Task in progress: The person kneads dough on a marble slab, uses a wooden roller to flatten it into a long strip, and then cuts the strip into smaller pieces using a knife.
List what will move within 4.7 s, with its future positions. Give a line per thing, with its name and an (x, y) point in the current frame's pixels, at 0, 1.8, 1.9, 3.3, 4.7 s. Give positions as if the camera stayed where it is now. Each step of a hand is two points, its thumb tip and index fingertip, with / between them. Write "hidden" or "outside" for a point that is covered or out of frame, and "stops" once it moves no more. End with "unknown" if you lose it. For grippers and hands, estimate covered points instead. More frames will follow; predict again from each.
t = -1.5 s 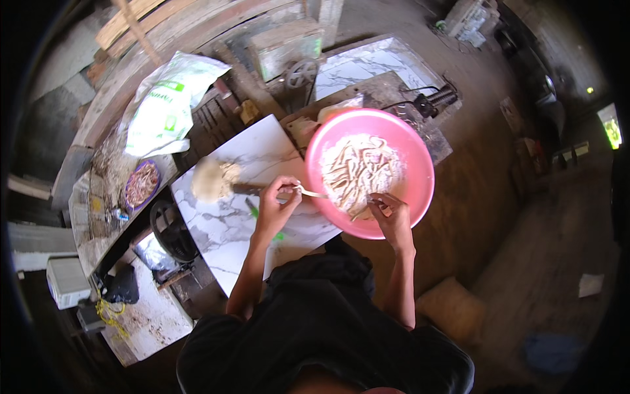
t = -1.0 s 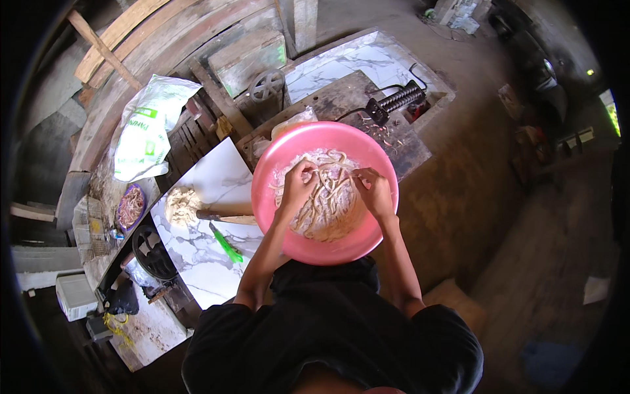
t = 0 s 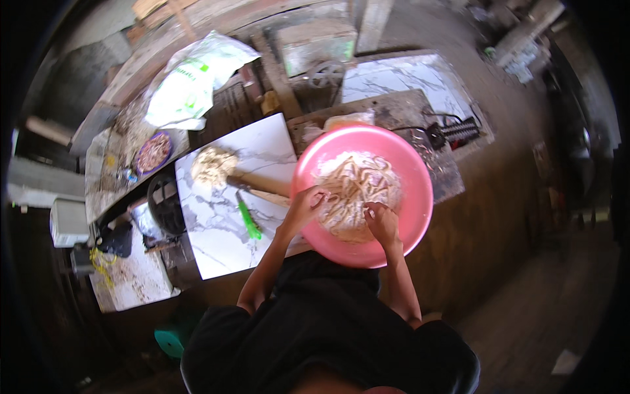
small dough ball: hidden hidden hidden (302, 147) (266, 187)
left hand: (327, 201)/(328, 196) (269, 187)/(262, 180) (268, 187)/(261, 180) (273, 182)/(268, 167) (255, 179)/(262, 173)
right hand: (367, 215)/(367, 212) (277, 186)/(268, 164) (278, 187)/(269, 165) (296, 158)/(298, 148) (274, 192)/(275, 177)

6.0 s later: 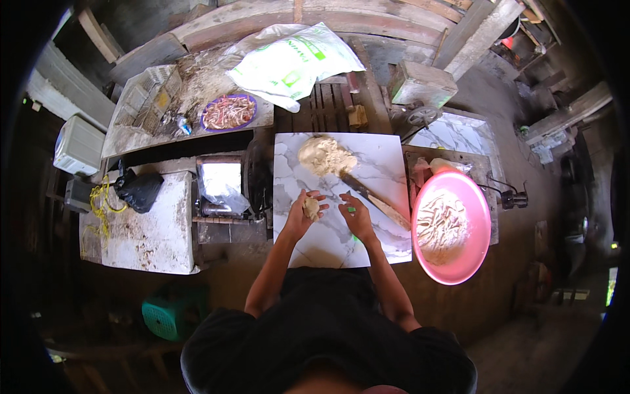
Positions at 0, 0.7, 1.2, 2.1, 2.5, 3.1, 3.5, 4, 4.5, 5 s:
small dough ball: (311, 208) hidden hidden (329, 202) (322, 196) (336, 193) (345, 191) (316, 195) (328, 201) (332, 201)
left hand: (301, 190)/(318, 194) (310, 200)/(304, 183) (307, 196)/(302, 180) (326, 186)/(332, 190) (315, 178)/(325, 187) (344, 183)/(339, 162) (323, 188)/(324, 176) (306, 177)/(316, 184) (325, 184)/(330, 180) (309, 175)/(325, 171)
right hand: (341, 210)/(342, 198) (323, 191)/(332, 180) (325, 188)/(327, 182) (329, 211)/(331, 180) (320, 210)/(332, 171) (349, 174)/(332, 171) (349, 174)/(348, 179) (328, 193)/(329, 175) (338, 189)/(333, 175) (333, 183)/(336, 196)

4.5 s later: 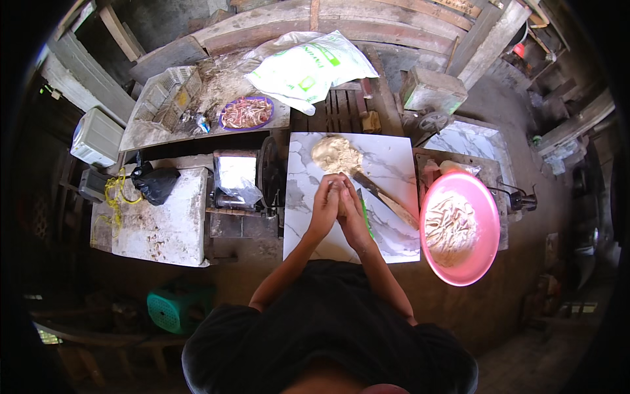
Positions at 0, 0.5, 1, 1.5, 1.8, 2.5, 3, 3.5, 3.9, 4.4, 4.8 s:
small dough ball: (340, 205) (343, 204) (324, 203) (341, 193) (351, 196) (329, 202) (323, 201) (326, 209) (344, 215) (329, 205) (315, 220)
left hand: (337, 188)/(342, 184) (322, 179)/(338, 175) (315, 179)/(319, 195) (321, 177)/(309, 154) (314, 176)/(328, 169) (329, 186)/(335, 194) (311, 181)/(323, 186) (315, 192)/(334, 197) (333, 199)/(351, 194) (321, 195)/(338, 198) (307, 202)/(313, 211)
right hand: (350, 193)/(345, 179) (344, 187)/(347, 200) (339, 188)/(342, 172) (338, 186)/(327, 185) (368, 174)/(354, 189) (365, 189)/(354, 177) (347, 201)/(346, 187) (327, 221)/(330, 203) (330, 215)/(339, 202) (324, 210)/(328, 206) (338, 200)/(343, 185)

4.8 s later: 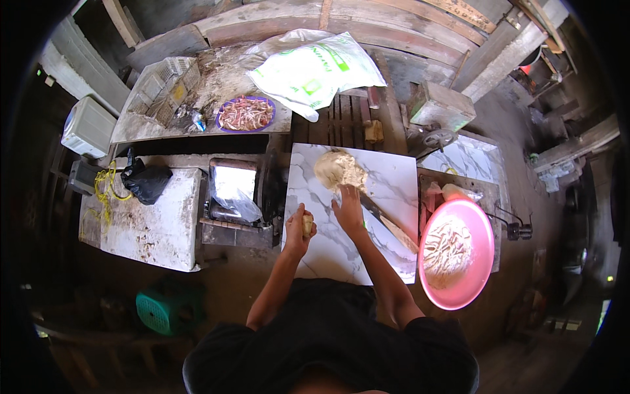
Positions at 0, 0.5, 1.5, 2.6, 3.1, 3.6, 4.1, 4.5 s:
small dough ball: (307, 225) (299, 225) (319, 216) (319, 202) (331, 211) (327, 197) hidden hidden
left hand: (300, 206)/(306, 216) (294, 209)/(299, 218) (309, 196)/(327, 203) (318, 186)/(333, 179) (328, 197)/(343, 181) (331, 191)/(334, 196) (318, 213)/(312, 198) (316, 225)/(311, 205)
right hand: (332, 205)/(338, 190) (327, 212)/(328, 207) (331, 222)/(332, 213) (329, 221)/(347, 190) (316, 227)/(335, 189) (344, 198)/(326, 184) (332, 207)/(331, 196) (322, 223)/(324, 212)

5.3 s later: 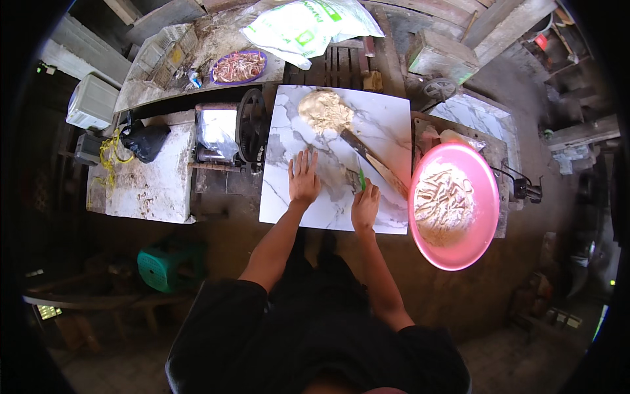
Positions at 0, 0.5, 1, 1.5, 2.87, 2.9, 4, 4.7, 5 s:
small dough ball: hidden (303, 175) (346, 150) (329, 175) (316, 166) (316, 162) (340, 163) (345, 166) (334, 167)
green utility knife: (362, 180) (365, 199) stops
left hand: (314, 179)/(313, 156) (285, 171)/(290, 164) (323, 159)/(327, 154) (310, 176)/(314, 169) (298, 172)/(302, 166) (297, 171)/(301, 165) (294, 175)/(299, 169) (307, 156)/(314, 154) (303, 166)/(309, 163)
right hand: (360, 198)/(366, 182) (307, 192)/(307, 173) (345, 170)/(349, 162) (323, 193)/(326, 187) (318, 174)/(321, 175) (320, 170)/(324, 172) (338, 173)/(340, 165) (349, 156)/(345, 150) (330, 177)/(327, 168)

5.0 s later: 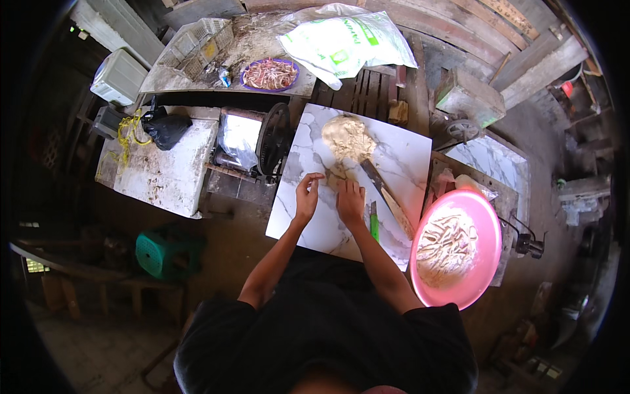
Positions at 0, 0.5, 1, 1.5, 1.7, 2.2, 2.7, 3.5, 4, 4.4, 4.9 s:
small dough ball: (345, 187) (328, 200) (341, 203) (341, 200) (349, 203) (344, 210) (332, 202) (342, 189) (315, 174) (315, 165) (326, 193)
left hand: (316, 182)/(322, 179) (310, 179)/(316, 178) (304, 197)/(310, 195) (318, 193)/(322, 191) (340, 188)/(342, 185) (337, 215)/(337, 197) (330, 190)/(326, 175) (342, 195)/(341, 179) (326, 169)/(329, 163) (332, 168)/(324, 149) (307, 171)/(334, 167)
right hand: (340, 196)/(339, 187) (319, 205)/(325, 197) (336, 212)/(337, 209) (347, 195)/(352, 184) (371, 204)/(374, 195) (354, 215)/(357, 202) (340, 216)/(343, 196) (343, 192)/(344, 186) (324, 184)/(340, 159) (335, 171)/(339, 152) (339, 189)/(337, 179)

